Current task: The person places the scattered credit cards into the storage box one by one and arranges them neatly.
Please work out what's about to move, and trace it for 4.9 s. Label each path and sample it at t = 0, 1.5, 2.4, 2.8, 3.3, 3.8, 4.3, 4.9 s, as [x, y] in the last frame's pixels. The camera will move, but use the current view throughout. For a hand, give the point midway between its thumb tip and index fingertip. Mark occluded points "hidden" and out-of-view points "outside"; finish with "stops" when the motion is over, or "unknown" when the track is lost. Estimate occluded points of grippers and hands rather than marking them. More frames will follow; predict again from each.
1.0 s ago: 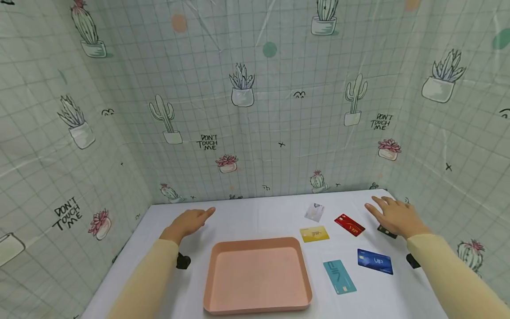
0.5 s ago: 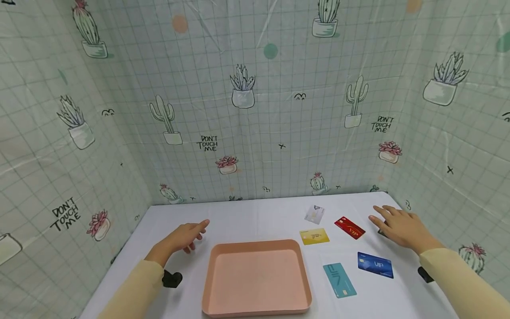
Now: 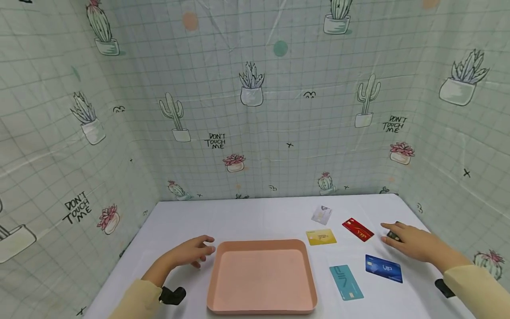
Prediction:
dark blue VIP card: [384, 269] [384, 269] [385, 269] [385, 268] [376, 263] [375, 253] [366, 249] [358, 247]
left hand: [218, 244] [219, 264] stops
right hand: [381, 232] [379, 263] [382, 266] [383, 264] [385, 256] [385, 248] [375, 245] [369, 241]

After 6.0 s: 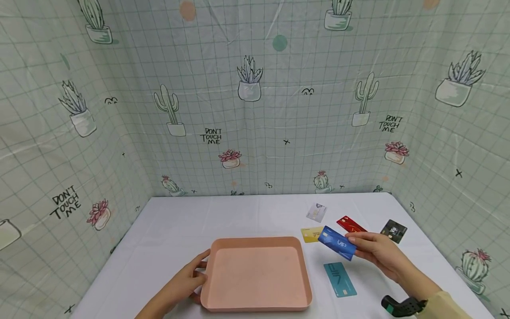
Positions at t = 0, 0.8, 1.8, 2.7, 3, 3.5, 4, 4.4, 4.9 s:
dark blue VIP card: [337, 243] [318, 243] [290, 246] [281, 247] [276, 250] [264, 261] [255, 269] [248, 276] [241, 284]
right hand: [348, 236] [328, 234] [300, 236] [291, 236] [286, 239] [276, 249] [266, 257] [260, 264] [253, 271]

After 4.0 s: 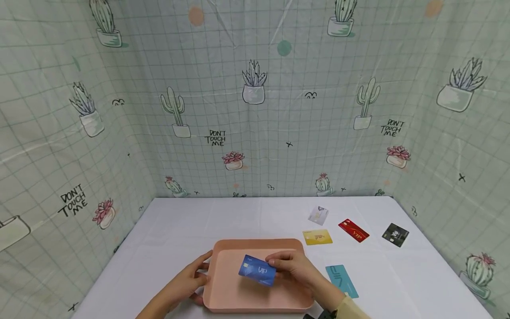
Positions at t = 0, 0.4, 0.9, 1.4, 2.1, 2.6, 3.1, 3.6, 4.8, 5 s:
dark blue VIP card: [257, 270] [251, 278] [244, 285] [237, 289] [229, 293] [229, 296] stops
right hand: [268, 259] [262, 266] [255, 272] [248, 275] [240, 278] [239, 280] [238, 283] [238, 285] stops

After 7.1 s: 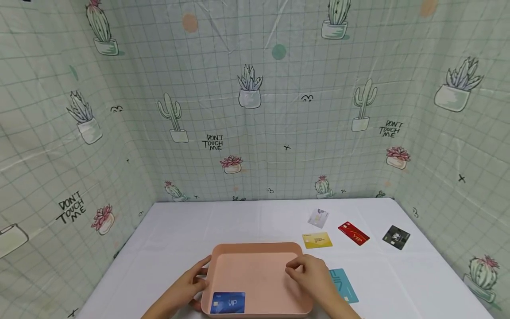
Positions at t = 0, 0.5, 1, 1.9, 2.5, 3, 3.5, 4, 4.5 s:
teal VIP card: [343, 285] [343, 285] [343, 285] [339, 283] [337, 284] [337, 284] [335, 282] [331, 269] [334, 265]
right hand: [288, 268] [302, 262] [316, 266] [341, 284] [337, 286] [336, 282] [335, 281] [332, 268] [328, 253]

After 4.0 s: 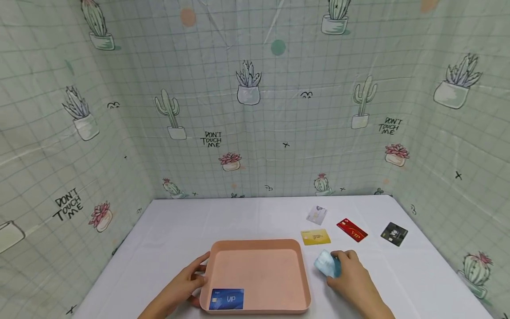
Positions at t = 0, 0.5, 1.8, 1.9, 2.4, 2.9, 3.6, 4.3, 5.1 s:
teal VIP card: [329, 266] [332, 262] [315, 249] [314, 250] [311, 249] [304, 251] [290, 254] [276, 260] [263, 264]
right hand: [331, 265] [327, 250] [326, 243] [324, 243] [322, 243] [316, 243] [303, 245] [289, 250] [275, 254]

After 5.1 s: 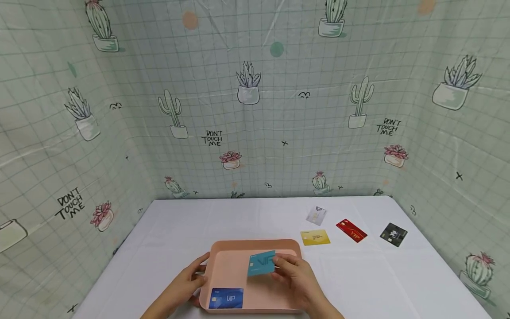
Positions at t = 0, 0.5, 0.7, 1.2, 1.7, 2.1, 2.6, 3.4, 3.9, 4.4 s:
teal VIP card: [262, 263] [250, 265] [245, 267] [239, 270] [232, 273] [231, 274] [226, 275] stops
right hand: [274, 254] [264, 257] [258, 258] [250, 261] [247, 264] [246, 265] [244, 267] [245, 267] [247, 265] [248, 262]

